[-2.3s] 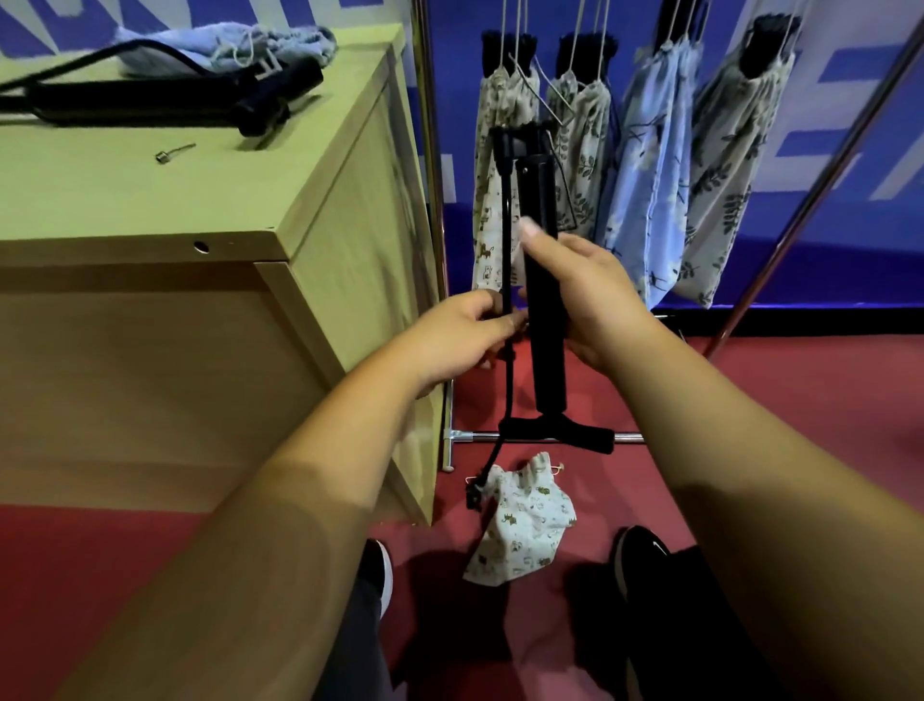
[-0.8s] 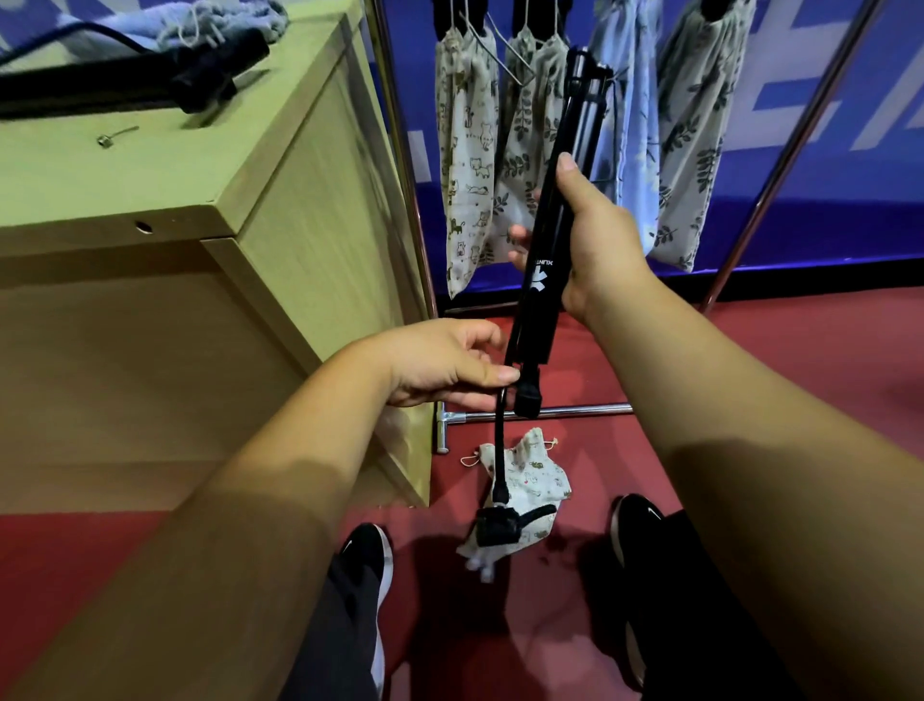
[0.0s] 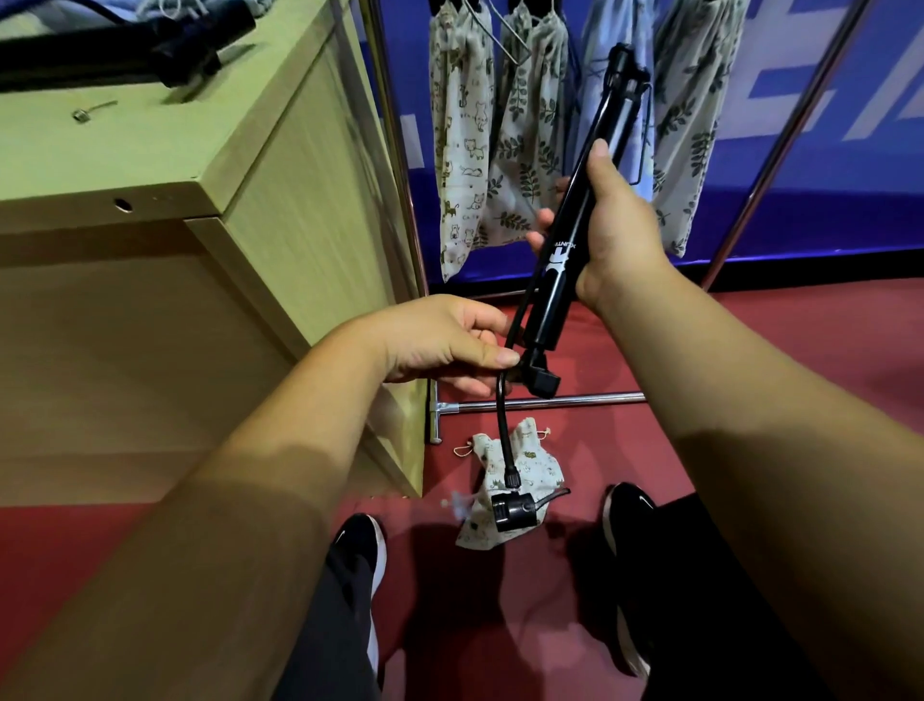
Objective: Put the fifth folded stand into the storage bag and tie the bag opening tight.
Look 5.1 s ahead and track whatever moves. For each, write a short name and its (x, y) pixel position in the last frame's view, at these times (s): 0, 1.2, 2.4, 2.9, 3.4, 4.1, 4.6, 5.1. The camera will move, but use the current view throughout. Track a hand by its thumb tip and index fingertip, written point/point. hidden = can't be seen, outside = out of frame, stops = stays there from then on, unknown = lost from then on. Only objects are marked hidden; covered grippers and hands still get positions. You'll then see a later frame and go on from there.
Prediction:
black hand pump with hose (folded stand): (575, 231) (595, 332) (568, 434) (573, 459) (561, 436) (560, 391) (560, 400) (568, 392)
white animal-print drawstring bag: (511, 483) (511, 483) (514, 479) (521, 440) (502, 442) (456, 411) (460, 394) (467, 387)
left hand: (513, 364)/(525, 352) (481, 413)/(472, 389) (515, 476)/(501, 469) (517, 455)/(518, 419) (483, 344)/(487, 376) (457, 334)/(464, 324) (456, 318)/(468, 311) (413, 353)/(405, 353)
right hand: (592, 147)/(556, 187) (500, 378)/(501, 355) (563, 447)/(572, 445) (528, 386)/(538, 412) (506, 380)/(508, 383) (502, 321)/(514, 311) (490, 336)/(495, 320) (520, 326)/(525, 313)

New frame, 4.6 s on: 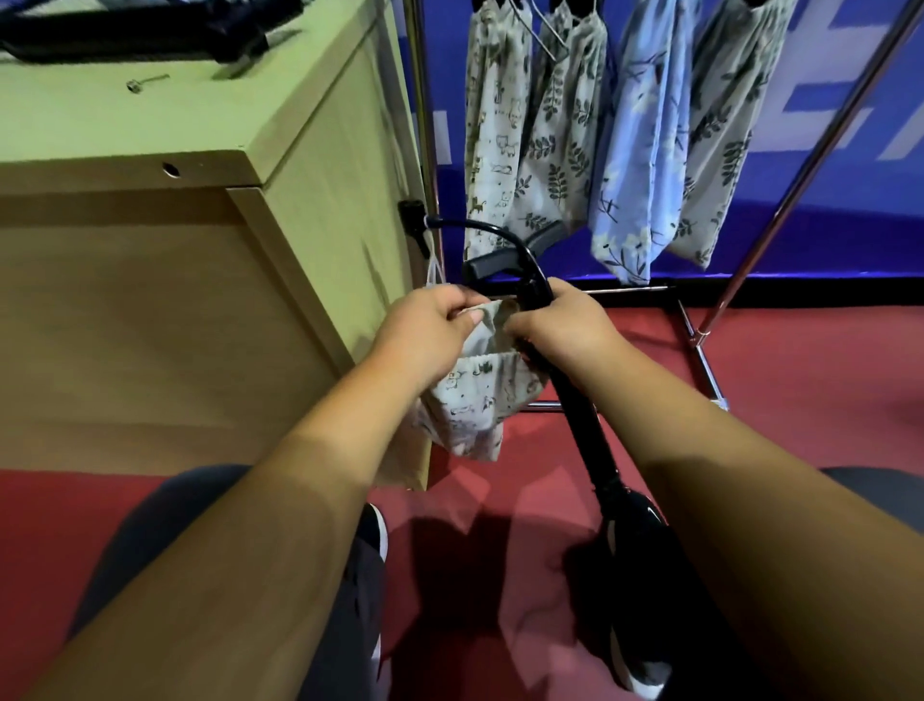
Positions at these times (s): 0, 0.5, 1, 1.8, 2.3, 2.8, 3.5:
black hand pump with hose (folded stand): (575, 397) (583, 390) (587, 390) (612, 416) (574, 342) (602, 432) (569, 476)
white animal-print drawstring bag: (476, 383) (483, 377) (460, 379) (456, 371) (466, 362) (487, 393) (511, 352)
left hand: (477, 309)/(489, 302) (431, 341)/(423, 341) (427, 332)/(440, 320) (443, 305)/(454, 314) (426, 281)/(428, 299) (506, 309)/(508, 327) (488, 332)/(501, 311)
right hand: (509, 329)/(515, 314) (540, 321)/(546, 308) (520, 302)/(535, 308) (545, 357)/(554, 356) (560, 361)/(574, 366) (523, 407)/(545, 417) (516, 374)/(507, 375)

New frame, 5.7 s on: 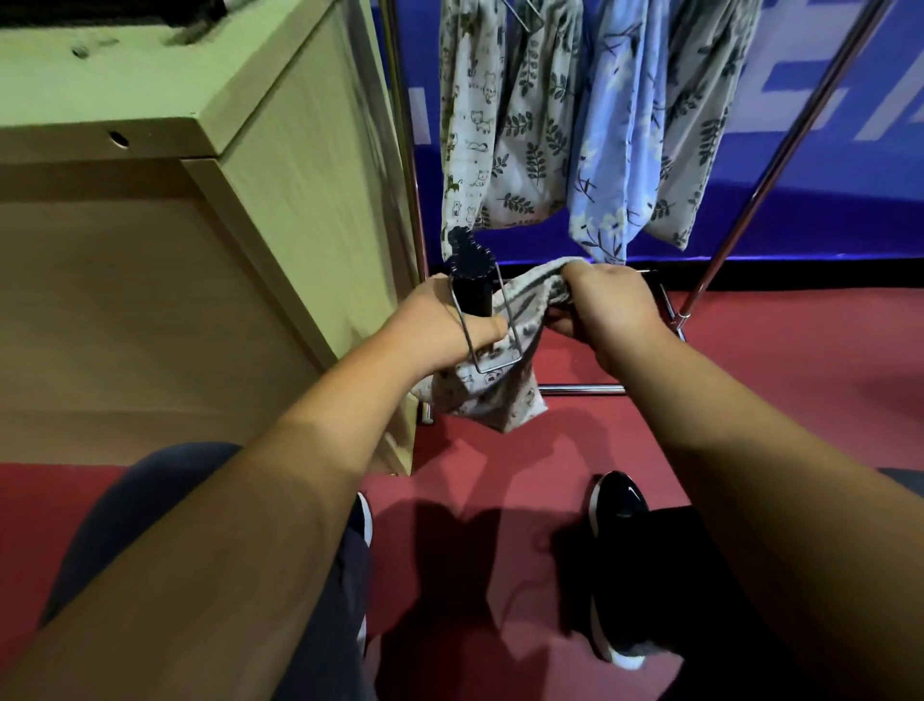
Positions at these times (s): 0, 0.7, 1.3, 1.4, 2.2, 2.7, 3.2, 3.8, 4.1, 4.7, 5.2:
black hand pump with hose (folded stand): (474, 286) (486, 342) (507, 356) (497, 363) (534, 318) (513, 319) (521, 360) (530, 354) (531, 360) (512, 352) (505, 380)
white animal-print drawstring bag: (502, 361) (510, 367) (484, 403) (482, 396) (493, 373) (512, 388) (500, 395) (506, 432) (525, 403) (509, 417) (504, 454)
left hand: (504, 324)/(482, 324) (443, 334)/(446, 312) (427, 262)/(431, 298) (427, 278)/(444, 289) (423, 193)/(466, 252) (440, 192)/(429, 266) (473, 196)/(472, 305) (449, 197)/(465, 308) (480, 226)/(465, 274) (507, 253)/(536, 251) (493, 295)/(519, 286)
right hand: (558, 278)/(556, 282) (576, 322)/(560, 329) (553, 316)/(543, 318) (552, 300)/(535, 300) (592, 225)/(589, 261) (654, 263)/(656, 274) (617, 213)/(624, 285) (641, 201)/(652, 280) (564, 218)/(565, 277) (517, 235)/(517, 265) (519, 245)/(517, 272)

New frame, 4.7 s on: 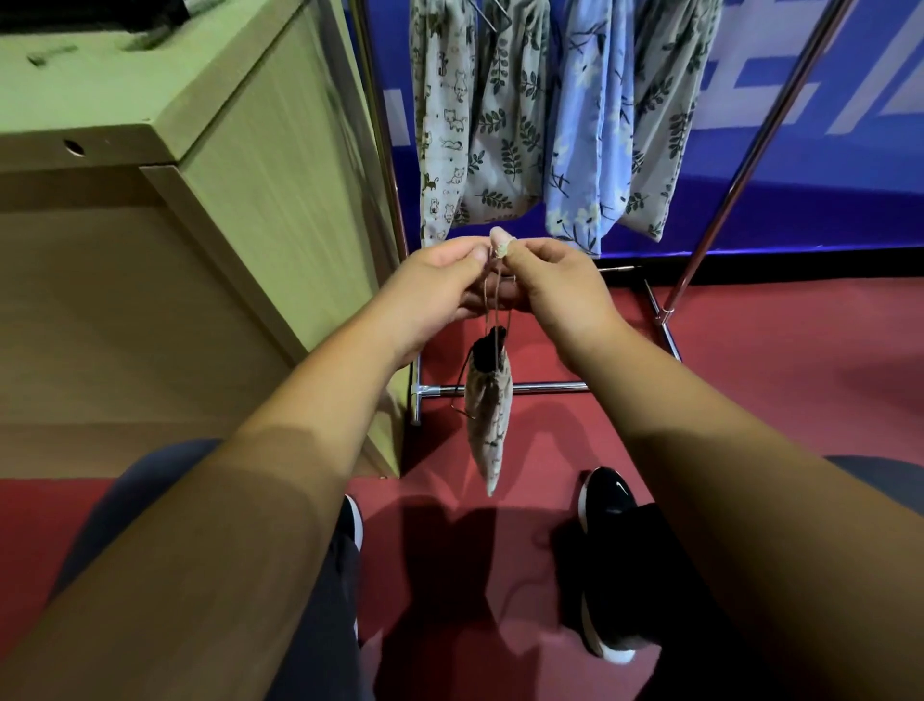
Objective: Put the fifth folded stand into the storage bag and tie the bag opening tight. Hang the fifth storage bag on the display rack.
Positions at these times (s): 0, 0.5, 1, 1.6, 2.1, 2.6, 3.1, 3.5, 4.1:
black hand pump with hose (folded stand): (489, 351) (482, 381) (542, 429) (681, 369) outside outside outside outside outside
white animal-print drawstring bag: (488, 416) (483, 448) (542, 457) (598, 465) (805, 233) (885, 143) (790, 64) (773, 63) (716, 106)
left hand: (481, 253)/(509, 251) (467, 295)/(492, 286) (495, 326)/(518, 324) (688, 114)/(691, 133) outside outside outside outside outside
right hand: (489, 235)/(492, 265) (491, 245)/(491, 272) (549, 342)/(542, 343) (744, 103)/(742, 140) outside outside outside outside outside

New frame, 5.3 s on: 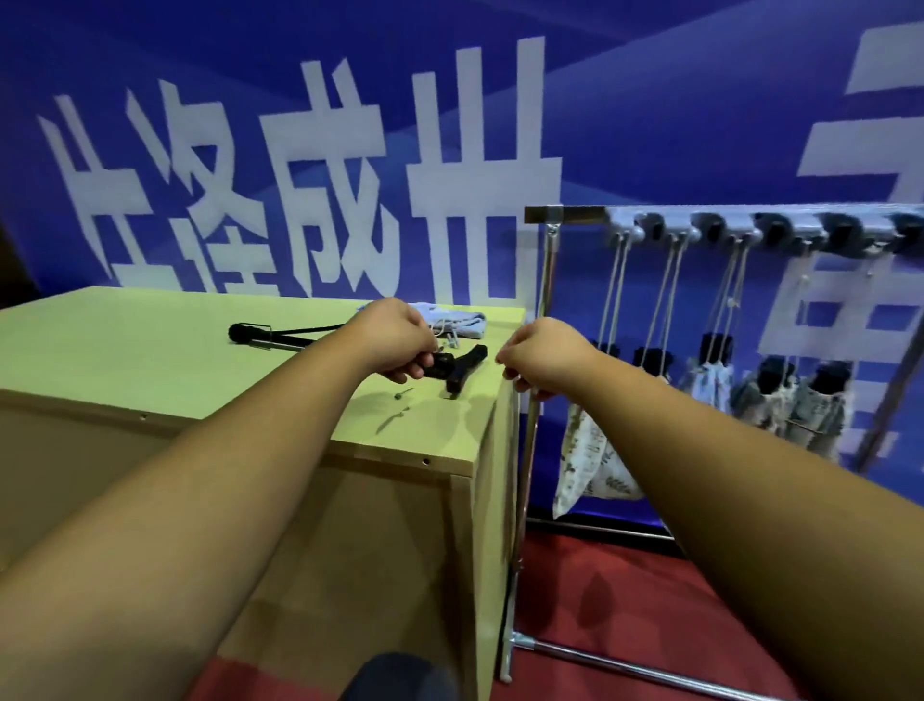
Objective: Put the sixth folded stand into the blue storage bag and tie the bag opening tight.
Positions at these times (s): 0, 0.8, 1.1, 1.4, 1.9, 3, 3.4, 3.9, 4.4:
blue floral drawstring bag: (440, 321) (421, 317) (437, 320) (471, 306) (448, 294) (290, 533) (367, 505) (374, 502) (376, 498)
small metal inflation needle: (403, 393) (403, 393) (403, 393) (403, 393) (403, 393) (403, 393) (403, 393) (398, 395) (384, 383)
left hand: (428, 343)/(425, 352) (450, 328)/(462, 321) (448, 296)/(458, 298) (478, 243)/(472, 248) (427, 179)/(429, 185) (293, 432)/(267, 439) (322, 412)/(309, 423) (363, 417)/(331, 436) (367, 415)/(333, 440)
right hand: (508, 353)/(506, 367) (480, 340)/(480, 350) (485, 333)/(486, 350) (510, 294)/(511, 318) (503, 261)/(490, 264) (363, 448)/(381, 463) (422, 409)/(422, 402) (412, 393)/(402, 396) (391, 379)/(398, 412)

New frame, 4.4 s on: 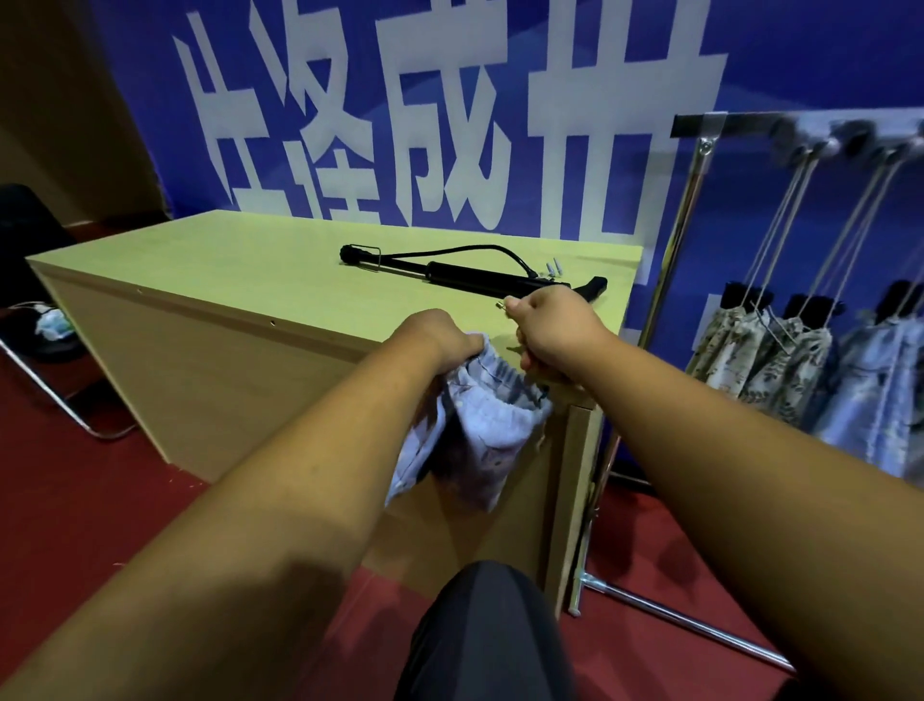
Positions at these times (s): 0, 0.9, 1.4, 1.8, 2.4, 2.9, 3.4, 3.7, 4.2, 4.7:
blue floral drawstring bag: (474, 423) (549, 475) (620, 452) (673, 478) (656, 594) (631, 627) stops
black hand pump with hose (extended stand): (465, 278) (465, 278) (465, 278) (465, 278) (465, 278) (465, 278) (465, 278) (461, 274) (464, 261) (562, 182)
left hand: (481, 338)/(446, 359) (590, 371)/(608, 376) (635, 357)/(624, 361) (675, 430)/(661, 422) (637, 533)/(629, 541) (674, 471)/(670, 479) (538, 311)/(547, 318) (512, 307)/(516, 314) (509, 297)/(516, 307) (603, 219)/(585, 205)
right hand: (512, 300)/(516, 336) (628, 378)/(625, 413) (751, 445)/(724, 433) (774, 427)/(763, 425) (742, 553)/(731, 564) (692, 415)/(672, 424) (609, 284)/(593, 285) (543, 278)/(554, 276) (545, 297)/(560, 293) (634, 292)/(646, 299)

